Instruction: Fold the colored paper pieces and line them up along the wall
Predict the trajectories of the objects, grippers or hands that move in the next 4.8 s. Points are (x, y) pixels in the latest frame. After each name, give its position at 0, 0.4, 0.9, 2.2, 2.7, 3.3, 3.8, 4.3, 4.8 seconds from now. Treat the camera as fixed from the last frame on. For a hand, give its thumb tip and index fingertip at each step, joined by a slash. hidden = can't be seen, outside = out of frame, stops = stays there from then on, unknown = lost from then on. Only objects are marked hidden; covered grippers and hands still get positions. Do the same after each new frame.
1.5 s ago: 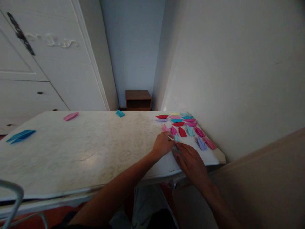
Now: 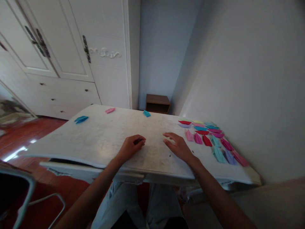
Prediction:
blue paper boat: (147, 114) (144, 113) (143, 119) (136, 135) (161, 137) (206, 150) (209, 154) (210, 155) (208, 153)
left hand: (146, 141)/(147, 141) (141, 139)/(143, 139) (139, 137)/(141, 137) (135, 134)/(135, 131) (162, 135)/(160, 132) (205, 148)/(204, 147) (211, 153)/(207, 148) (211, 159)/(212, 156) (190, 153)/(187, 154)
right hand: (165, 140)/(162, 135) (145, 118)/(143, 114) (144, 120)/(142, 114) (142, 143)/(142, 141) (164, 164)/(160, 158) (168, 172)/(163, 164) (187, 170)/(181, 167) (186, 172)/(180, 170) (185, 169)/(179, 167)

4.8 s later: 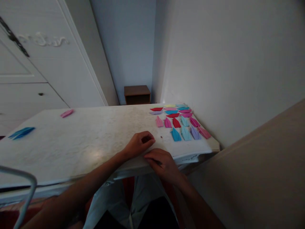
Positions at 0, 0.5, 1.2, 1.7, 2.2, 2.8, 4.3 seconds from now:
pink paper boat: (67, 113) (67, 113) (66, 117) (73, 124) (84, 130) (91, 136) (163, 135)
left hand: (155, 141)/(153, 142) (96, 144)/(92, 151) (66, 146)/(67, 153) (61, 145)/(63, 153) (66, 143)/(66, 151) (57, 142)/(59, 149) (126, 148)/(122, 154)
right hand: (148, 159)/(141, 159) (108, 143)/(108, 143) (65, 121)/(64, 116) (71, 126)/(72, 124) (85, 132)/(87, 134) (92, 138)/(92, 134) (166, 130)/(164, 133)

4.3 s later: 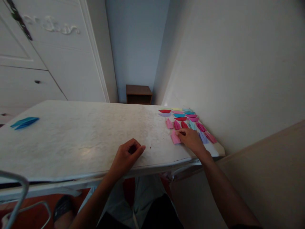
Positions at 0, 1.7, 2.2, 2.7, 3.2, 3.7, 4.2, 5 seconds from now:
blue paper boat: (25, 123) (24, 124) (34, 124) (47, 127) (105, 133) (137, 138) (141, 136) (140, 136)
left hand: (145, 147)/(139, 153) (14, 124)/(9, 125) (29, 127)/(27, 124) (38, 128)/(40, 122) (100, 137)/(102, 127) (137, 139)/(137, 132) (139, 137)/(137, 138) (139, 136)/(137, 138)
right hand: (178, 133)/(175, 135) (137, 150)/(137, 147) unknown

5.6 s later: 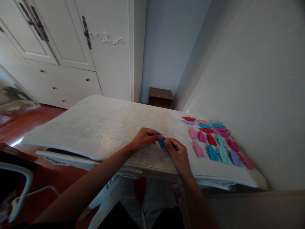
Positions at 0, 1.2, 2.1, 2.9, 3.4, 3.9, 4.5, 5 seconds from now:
blue paper boat: (161, 141) (165, 143) (170, 138) (183, 135) (186, 139) stops
left hand: (163, 138)/(161, 142) (164, 139)/(162, 139) (169, 144)/(167, 143) (183, 140)/(180, 133) (186, 145)/(188, 140) (187, 145)/(188, 140) (179, 140)/(179, 137) (154, 144)/(150, 147)
right hand: (165, 141)/(162, 144) (168, 140)/(166, 145) (176, 139)/(171, 142) (186, 146)/(182, 146) (184, 149)/(178, 148) (184, 149)/(179, 148) (184, 148)/(179, 148) (165, 137)/(166, 147)

